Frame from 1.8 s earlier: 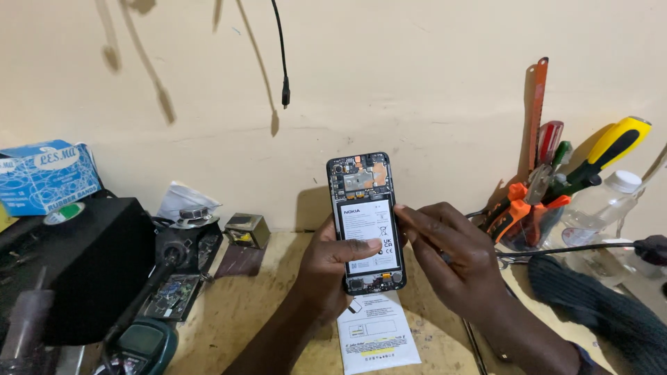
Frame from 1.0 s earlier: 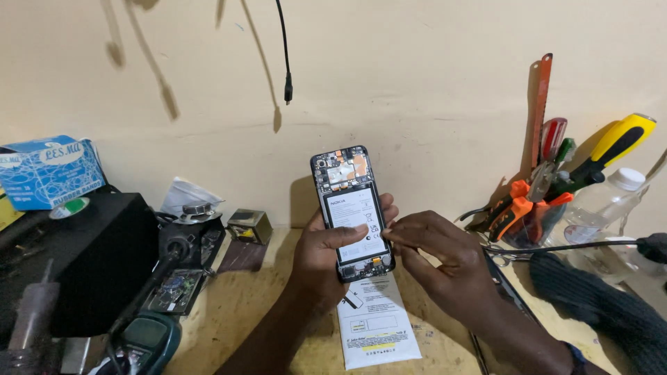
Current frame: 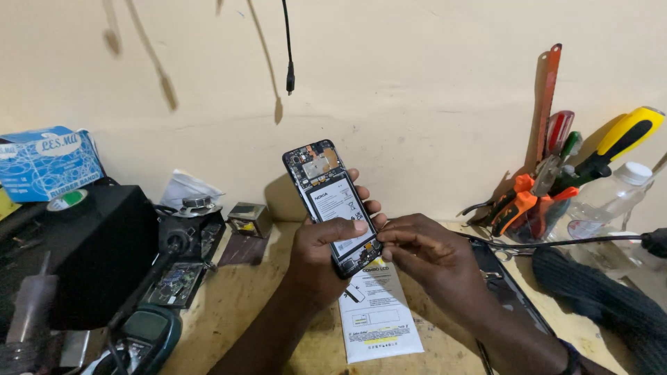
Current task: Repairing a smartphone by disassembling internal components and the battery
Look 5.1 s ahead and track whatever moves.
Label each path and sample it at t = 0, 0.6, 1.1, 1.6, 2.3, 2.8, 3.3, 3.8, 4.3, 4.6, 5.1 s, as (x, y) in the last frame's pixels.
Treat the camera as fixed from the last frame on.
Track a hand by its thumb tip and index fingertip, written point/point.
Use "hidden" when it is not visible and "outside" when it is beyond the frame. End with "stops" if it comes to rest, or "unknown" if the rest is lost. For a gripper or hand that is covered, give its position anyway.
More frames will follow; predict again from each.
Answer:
opened Nokia smartphone: (333, 207) (329, 209) (336, 213) (335, 215) (343, 216) (344, 215) (344, 215) (333, 210) (352, 205) (391, 192) (394, 255)
metal tweezers: (483, 352) (483, 352) (449, 344) (421, 202) (422, 214) (422, 216) (423, 216) (433, 204) (436, 193) (470, 144) (426, 180)
left hand: (361, 228)/(352, 176) (354, 210)/(357, 184) (356, 220)/(362, 187) (341, 200)/(360, 186) (325, 181)/(371, 191) (326, 181)/(372, 191) (327, 180)/(372, 190) (331, 190)/(359, 181) (350, 195)/(361, 171) (324, 185)/(353, 190) (376, 211)/(392, 201)
right hand: (386, 252)/(378, 242) (463, 292)/(466, 285) (441, 349)/(447, 352) (402, 239)/(408, 204) (405, 245)/(405, 224) (407, 243)/(413, 230) (407, 243)/(413, 231) (418, 220)/(411, 225) (411, 216)/(409, 208) (443, 167)/(441, 158) (396, 201)/(392, 200)

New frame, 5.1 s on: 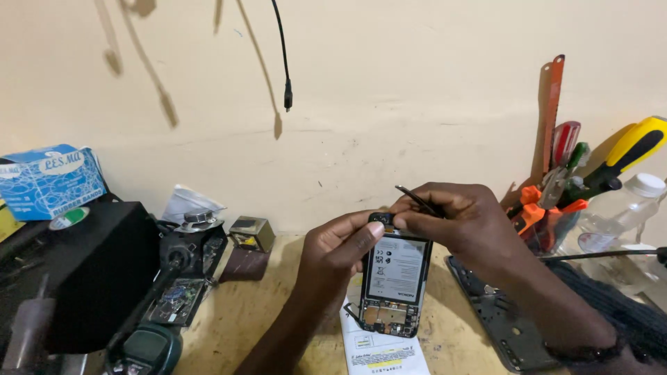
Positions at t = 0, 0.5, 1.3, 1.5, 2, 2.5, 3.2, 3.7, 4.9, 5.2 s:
metal tweezers: (425, 204) (478, 174) (451, 192) (449, 194) (446, 195) (449, 195) (450, 193) (446, 195) (441, 196) (441, 197)
right hand: (397, 218)/(394, 217) (478, 166)/(446, 194) (411, 213)/(414, 201) (411, 213)/(412, 203) (412, 215)/(412, 205) (411, 215)/(414, 202) (411, 215)/(415, 203) (411, 215)/(412, 204) (409, 217)/(408, 206) (406, 219)/(406, 208)

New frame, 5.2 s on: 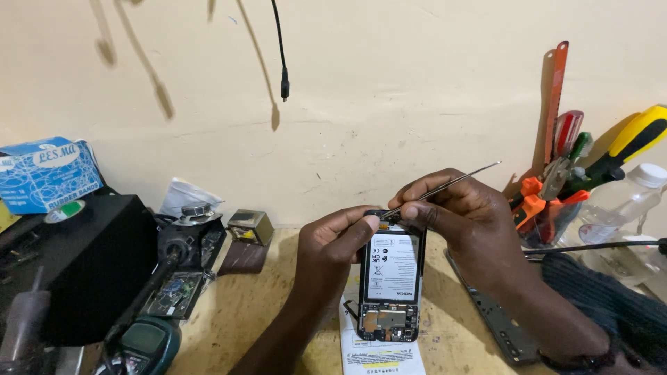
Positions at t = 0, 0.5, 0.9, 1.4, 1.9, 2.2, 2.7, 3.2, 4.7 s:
opened Nokia smartphone: (392, 275) (393, 275) (392, 273) (383, 260) stops
metal tweezers: (442, 187) (454, 187) (449, 213) (442, 248) (443, 250) (444, 252) (463, 242) (460, 246) (442, 258)
right hand: (407, 210)/(407, 199) (413, 207)/(414, 197) (440, 190)/(429, 181) (402, 210)/(393, 199) (404, 212)/(393, 200) (404, 213)/(394, 200) (420, 207)/(422, 202) (405, 225)/(403, 219) (398, 240)/(390, 230)

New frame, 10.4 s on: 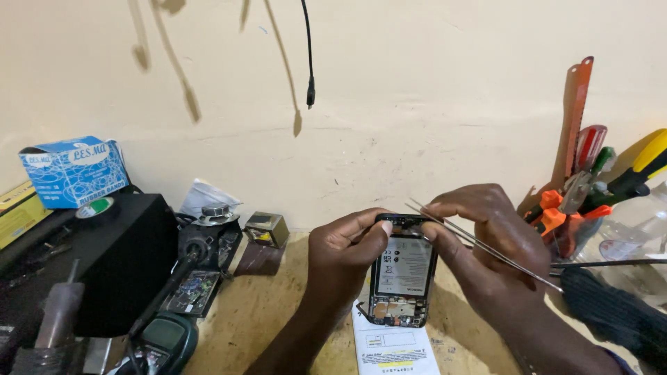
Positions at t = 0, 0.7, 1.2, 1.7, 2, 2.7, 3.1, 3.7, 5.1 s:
opened Nokia smartphone: (402, 271) (400, 278) (399, 281) (398, 282) (398, 283) (397, 284) (397, 285) (399, 281) (401, 244)
metal tweezers: (484, 246) (465, 230) (460, 228) (458, 230) (458, 230) (459, 234) (457, 234) (473, 226) (452, 299)
left hand: (387, 227)/(403, 222) (385, 224)/(402, 218) (386, 225)/(403, 223) (385, 226)/(401, 228) (386, 226)/(400, 231) (385, 228)/(403, 227) (385, 229)/(403, 231) (384, 225)/(401, 222) (388, 254)/(398, 250)
right hand: (429, 228)/(433, 213) (415, 223)/(417, 218) (411, 223)/(414, 220) (410, 225)/(413, 224) (410, 226)/(411, 221) (408, 227)/(411, 225) (410, 227)/(410, 225) (420, 219)/(422, 215) (449, 196)/(437, 206)

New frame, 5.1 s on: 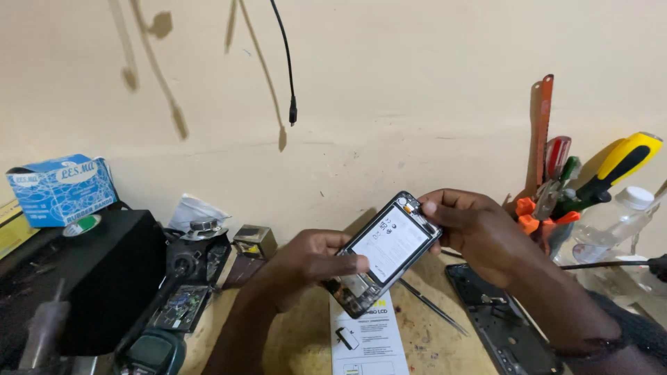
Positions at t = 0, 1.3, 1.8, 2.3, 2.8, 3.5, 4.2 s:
opened Nokia smartphone: (381, 253) (345, 261) (353, 274) (341, 260) (331, 253) (331, 253) (323, 250)
left hand: (366, 264)/(378, 259) (351, 218)/(361, 224) (338, 215)/(364, 232) (332, 209)/(359, 221) (294, 202)/(346, 216) (292, 206)/(343, 214) (280, 206)/(333, 209)
right hand: (426, 206)/(415, 216) (372, 263)/(367, 290) (373, 229)/(383, 258) (379, 288)/(361, 279) (364, 287)/(361, 272) (352, 309)/(339, 296) (360, 309)/(335, 295)

